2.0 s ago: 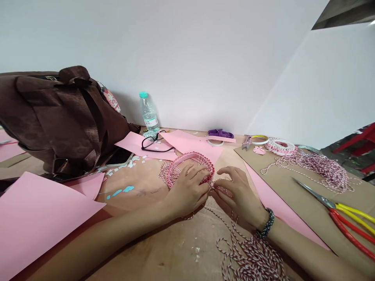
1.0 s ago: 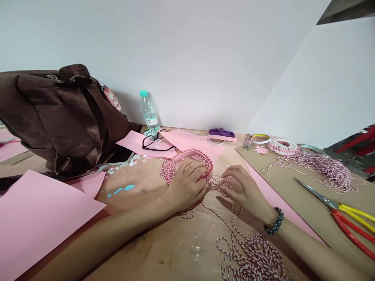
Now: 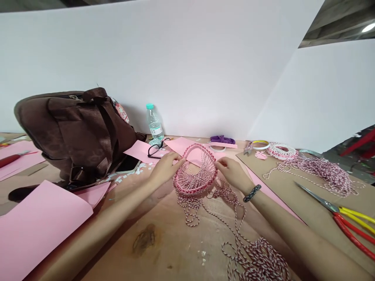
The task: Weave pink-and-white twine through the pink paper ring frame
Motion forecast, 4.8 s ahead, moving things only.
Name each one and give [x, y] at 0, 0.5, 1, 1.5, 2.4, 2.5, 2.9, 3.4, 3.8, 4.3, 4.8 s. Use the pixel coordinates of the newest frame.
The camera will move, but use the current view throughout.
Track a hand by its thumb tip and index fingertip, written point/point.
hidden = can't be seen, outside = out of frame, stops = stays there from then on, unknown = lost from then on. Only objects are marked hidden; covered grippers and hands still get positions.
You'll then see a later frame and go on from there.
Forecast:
pink paper ring frame with woven twine: [195, 171] [243, 146] [237, 135] [229, 146] [221, 148] [222, 147] [213, 172] [214, 172] [200, 155] [201, 161] [204, 162]
pink-and-white twine: [226, 195] [226, 195] [226, 195] [209, 181] [196, 192] [196, 191] [195, 204] [209, 193] [220, 172] [212, 177] [209, 170]
left hand: [185, 159]/[181, 166] [223, 141]/[223, 142] [226, 141]/[227, 145] [214, 167]/[218, 169] [197, 167]/[197, 175] [192, 161]/[192, 167] [208, 167]/[202, 171] [206, 169]/[207, 162] [195, 160]/[198, 151] [200, 163]/[203, 154] [202, 166]/[207, 155]

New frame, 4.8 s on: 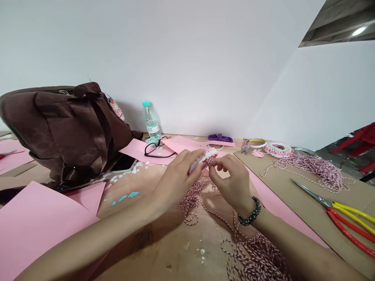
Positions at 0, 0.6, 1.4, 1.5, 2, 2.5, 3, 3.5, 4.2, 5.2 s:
pink paper ring frame with woven twine: [203, 160] [173, 138] [208, 162] [206, 165] [200, 161] [198, 169] [198, 177] [199, 185] [177, 169] [185, 189]
pink-and-white twine: [209, 168] [228, 165] [222, 205] [222, 205] [222, 205] [222, 205] [222, 205] [222, 205] [222, 176] [208, 174]
left hand: [201, 164]/[206, 153] [176, 138]/[177, 130] [187, 154]/[186, 148] [188, 151]/[188, 150] [181, 139]/[188, 145] [182, 144]/[179, 159] [191, 155]/[194, 158] [212, 185]/[217, 171] [175, 151]/[173, 156] [206, 170]/[206, 172]
right hand: [213, 167]/[211, 169] [231, 165]/[235, 166] [228, 165]/[224, 159] [229, 166]/[222, 157] [227, 166]/[218, 153] [222, 164]/[213, 150] [214, 168]/[217, 179] [207, 169]/[209, 179] [221, 172]/[225, 179] [212, 172]/[206, 173]

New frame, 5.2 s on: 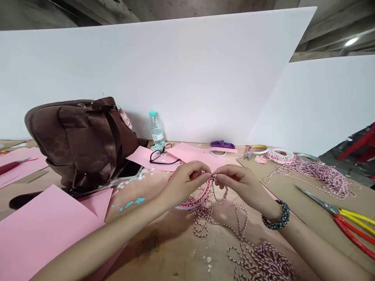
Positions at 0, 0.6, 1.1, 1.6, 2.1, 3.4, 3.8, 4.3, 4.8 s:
pink-and-white twine: [213, 179] [215, 177] [219, 177] [226, 174] [222, 169] [225, 172] [224, 171] [227, 168] [229, 171]
left hand: [211, 174]/[211, 177] [211, 179]/[213, 176] [222, 173]/[219, 175] [222, 171]/[223, 173] [225, 162]/[218, 169] [228, 169]/[226, 170] [223, 167]/[222, 170] [223, 164]/[221, 167] [223, 163]/[224, 168]
right hand: [216, 177]/[211, 178] [216, 173]/[215, 180] [219, 179]/[216, 177] [230, 168]/[234, 171] [225, 167]/[228, 169] [226, 170]/[228, 171] [225, 171]/[228, 171] [232, 166]/[235, 166] [232, 162]/[235, 166]

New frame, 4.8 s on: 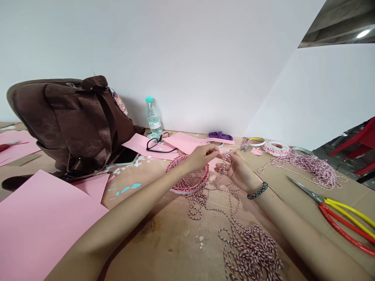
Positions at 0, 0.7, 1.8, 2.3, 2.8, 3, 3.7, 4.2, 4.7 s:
left hand: [219, 153]/[219, 158] [220, 156]/[218, 158] [222, 157]/[215, 161] [221, 154]/[217, 158] [223, 159]/[219, 163] [224, 158]/[220, 163] [222, 162]/[215, 166] [221, 158]/[215, 163] [220, 155]/[217, 159]
right hand: [228, 152]/[230, 155] [225, 160]/[225, 156] [225, 158]/[225, 161] [227, 153]/[228, 155] [226, 157]/[225, 159] [229, 154]/[229, 158] [228, 159]/[223, 165] [228, 153]/[225, 151] [230, 147]/[227, 153]

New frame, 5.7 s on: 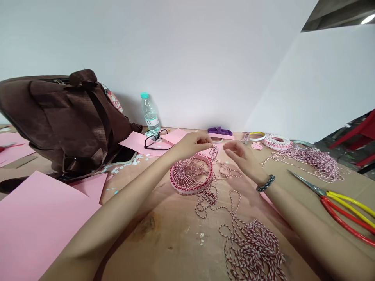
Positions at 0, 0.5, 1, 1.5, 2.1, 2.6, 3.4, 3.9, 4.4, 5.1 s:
pink-and-white twine: [214, 151] [223, 151] [224, 147] [223, 149] [219, 155] [223, 152] [222, 148] [219, 157] [233, 148] [235, 149]
left hand: [213, 146]/[212, 149] [222, 149]/[220, 152] [224, 145]/[222, 148] [222, 147]/[216, 151] [222, 150]/[218, 155] [224, 152]/[228, 148] [217, 143]/[214, 146] [215, 148]/[213, 149] [210, 141]/[205, 147] [209, 139]/[206, 145]
right hand: [225, 151]/[225, 147] [226, 145]/[225, 150] [226, 146]/[229, 144] [228, 150]/[227, 152] [225, 152]/[220, 153] [228, 150]/[225, 152] [242, 137]/[246, 140] [223, 169]/[224, 169] [248, 154]/[259, 157] [259, 142]/[264, 136]

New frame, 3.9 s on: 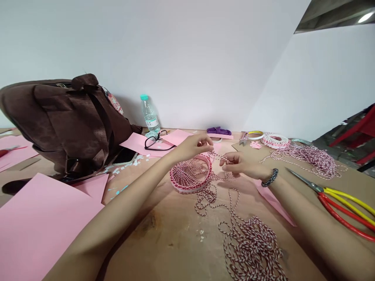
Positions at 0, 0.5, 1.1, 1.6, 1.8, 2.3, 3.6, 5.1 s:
pink-and-white twine: [218, 156] [231, 147] [234, 148] [215, 145] [216, 147] [211, 187] [209, 206] [211, 203]
left hand: [213, 147]/[212, 149] [208, 141]/[204, 146] [207, 138]/[205, 145] [210, 142]/[207, 147] [212, 146]/[210, 149] [206, 180]/[208, 183] [208, 202]/[209, 208] [207, 207]/[202, 215]
right hand: [221, 168]/[222, 168] [246, 153]/[256, 156] [257, 141]/[262, 134] [221, 144]/[224, 151] [224, 148]/[221, 149] [215, 188]/[212, 191] [211, 209]/[209, 211] [227, 192]/[233, 199]

